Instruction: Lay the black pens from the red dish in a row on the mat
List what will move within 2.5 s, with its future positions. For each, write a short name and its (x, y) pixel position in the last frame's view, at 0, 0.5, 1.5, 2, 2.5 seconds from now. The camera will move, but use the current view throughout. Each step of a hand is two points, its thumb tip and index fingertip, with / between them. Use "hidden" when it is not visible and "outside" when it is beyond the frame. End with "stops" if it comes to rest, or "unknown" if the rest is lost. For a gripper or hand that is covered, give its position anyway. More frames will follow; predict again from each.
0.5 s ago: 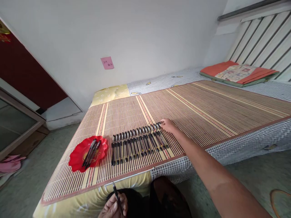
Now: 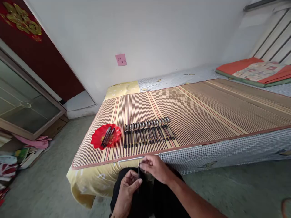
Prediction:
black pen: (139, 176) (147, 188) (155, 205) (159, 202) (149, 193)
left hand: (142, 179)/(137, 180) (147, 186)/(149, 187) (158, 197)/(160, 197) (158, 200)/(163, 210) (158, 190)/(160, 196)
right hand: (139, 165)/(141, 166) (145, 172)/(146, 177) (158, 186)/(152, 183) (161, 185)/(157, 183) unknown

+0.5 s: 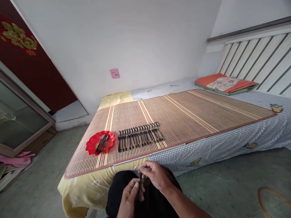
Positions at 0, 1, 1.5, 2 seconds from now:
black pen: (140, 183) (147, 195) (151, 192) (142, 187)
left hand: (140, 181)/(143, 184) (149, 187)/(151, 190) (149, 191)/(154, 201) (149, 181)/(151, 189)
right hand: (138, 168)/(139, 173) (148, 177)/(144, 177) (151, 176)/(148, 177) unknown

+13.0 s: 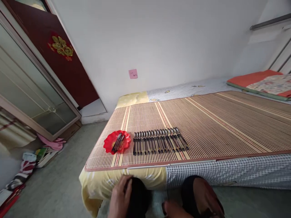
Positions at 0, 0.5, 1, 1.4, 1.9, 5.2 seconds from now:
black pen: hidden (117, 142) (122, 147) (155, 181) (165, 194) hidden
clear and black pen cap: hidden hidden (126, 137) (161, 174) (177, 190) (182, 127)
left hand: (132, 183)/(134, 179) (115, 140)/(117, 143) (121, 144)/(121, 145) (158, 187)/(157, 187) (167, 199)/(165, 198) unknown

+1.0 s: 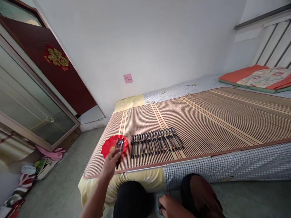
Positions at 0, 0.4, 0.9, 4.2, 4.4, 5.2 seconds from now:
black pen: (120, 153) (152, 185) (163, 197) hidden (130, 192) (146, 198)
clear and black pen cap: (122, 143) (155, 177) (170, 191) (178, 127) (176, 130) (175, 133)
left hand: (119, 150)/(119, 151) (155, 190)/(155, 191) (164, 203)/(164, 201) unknown
right hand: (163, 216)/(161, 214) (159, 188)/(159, 192) (165, 187)/(163, 192) (178, 127)/(176, 126) (177, 130)/(175, 130) (148, 187)/(152, 189)

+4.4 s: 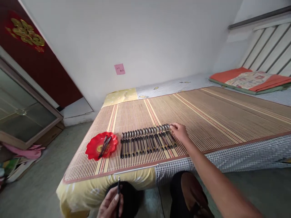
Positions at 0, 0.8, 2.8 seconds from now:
black pen: (119, 195) (137, 204) (140, 210)
left hand: (121, 193)/(123, 186) (143, 205)/(140, 199) (146, 205)/(147, 212)
right hand: (170, 127)/(168, 126) (140, 193)/(143, 194) unknown

